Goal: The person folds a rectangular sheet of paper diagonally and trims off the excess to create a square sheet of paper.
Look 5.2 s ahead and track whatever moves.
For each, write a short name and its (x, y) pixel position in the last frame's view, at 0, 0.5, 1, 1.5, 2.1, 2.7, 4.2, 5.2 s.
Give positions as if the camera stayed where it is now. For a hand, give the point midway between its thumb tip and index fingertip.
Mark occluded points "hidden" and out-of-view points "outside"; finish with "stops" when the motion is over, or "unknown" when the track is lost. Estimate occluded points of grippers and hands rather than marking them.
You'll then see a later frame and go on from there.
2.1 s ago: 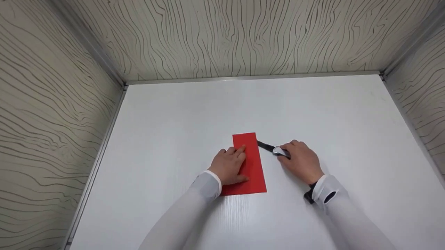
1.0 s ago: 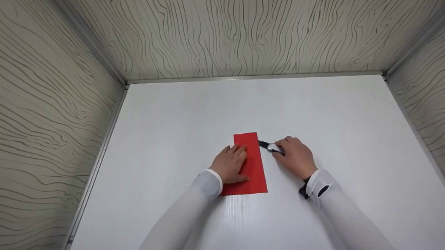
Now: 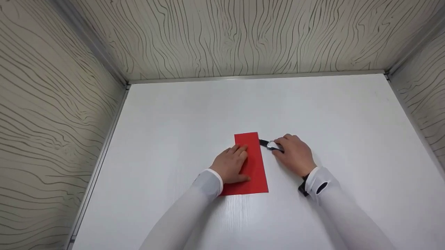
black and silver utility knife: (274, 146) (288, 140) (328, 140) (338, 146) stops
red paper sheet with diagonal crease: (242, 172) hidden hidden hidden hidden hidden (233, 167) (242, 167)
narrow red paper strip: (251, 162) (251, 162) (251, 162) (251, 162) (251, 162) (251, 162) (251, 162) (269, 160)
left hand: (254, 173) (253, 172) (253, 172) (253, 173) (253, 172) (254, 173) (242, 191) (241, 189)
right hand: (281, 153) (293, 147) (330, 149) (342, 155) (342, 156) (286, 162) (249, 176) (264, 175)

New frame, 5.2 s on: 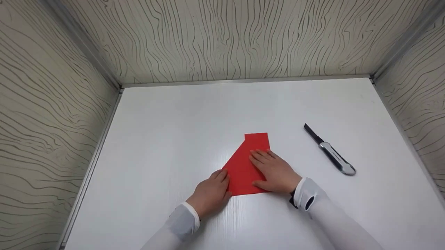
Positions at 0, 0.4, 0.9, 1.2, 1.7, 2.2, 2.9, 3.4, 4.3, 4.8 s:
narrow red paper strip: (261, 161) (278, 160) (288, 160) stops
right hand: (257, 176) (273, 173) (283, 171) (278, 168) (259, 170) (256, 170) (256, 162) stops

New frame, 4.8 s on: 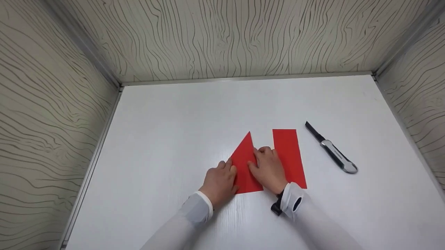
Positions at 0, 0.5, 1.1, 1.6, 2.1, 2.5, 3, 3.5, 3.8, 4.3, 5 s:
red paper sheet with diagonal crease: (243, 167) (243, 167) (243, 165) (247, 166) (245, 157) (243, 154) (242, 156) stops
left hand: (238, 186) (239, 185) (238, 165) (242, 174) (227, 161) (218, 154) (219, 156) (220, 157) (220, 157) (220, 157) (219, 149)
right hand: (256, 164) (254, 160) (258, 156) (266, 158) (272, 153) (276, 155) (275, 160) (274, 163) (273, 163) (273, 160) (264, 156)

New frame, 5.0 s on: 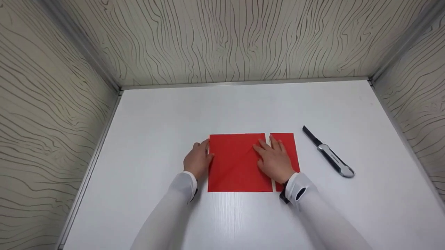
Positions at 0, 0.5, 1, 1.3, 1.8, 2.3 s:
left hand: (217, 153) (233, 180) (230, 191) stops
right hand: (262, 159) (261, 160) (261, 160) (245, 175) (239, 181) (257, 156)

